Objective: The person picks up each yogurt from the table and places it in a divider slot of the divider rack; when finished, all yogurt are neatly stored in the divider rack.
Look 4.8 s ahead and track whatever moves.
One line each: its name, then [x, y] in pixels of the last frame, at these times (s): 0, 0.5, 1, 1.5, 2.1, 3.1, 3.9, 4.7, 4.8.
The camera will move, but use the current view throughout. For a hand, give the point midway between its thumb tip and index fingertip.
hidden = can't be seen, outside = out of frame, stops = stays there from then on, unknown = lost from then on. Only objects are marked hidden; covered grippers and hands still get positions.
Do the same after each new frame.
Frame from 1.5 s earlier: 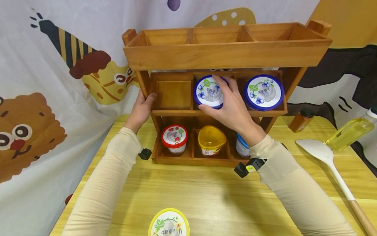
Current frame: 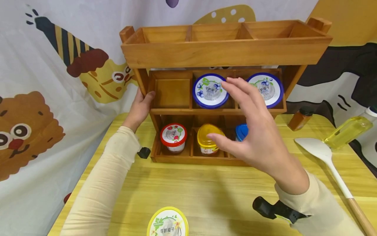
yogurt cup with round yellow-rimmed white lid: [168, 226] [168, 226] [168, 226] [168, 226] [168, 228] [172, 213] [195, 162] [198, 139] [196, 135]
right hand: [215, 111] [189, 158] [164, 202] [159, 228] [156, 234] [163, 221] [185, 168] [188, 144] [186, 140]

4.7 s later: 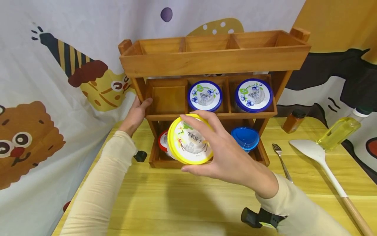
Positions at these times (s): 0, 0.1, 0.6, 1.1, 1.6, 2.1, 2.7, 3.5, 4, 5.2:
yogurt cup with round yellow-rimmed white lid: [191, 140] [189, 136] [183, 122] [176, 111] [169, 100] [163, 94] [161, 94] [162, 98] stops
right hand: [182, 145] [181, 141] [174, 126] [166, 113] [159, 100] [156, 95] [153, 94] [154, 98] [151, 100] [217, 139]

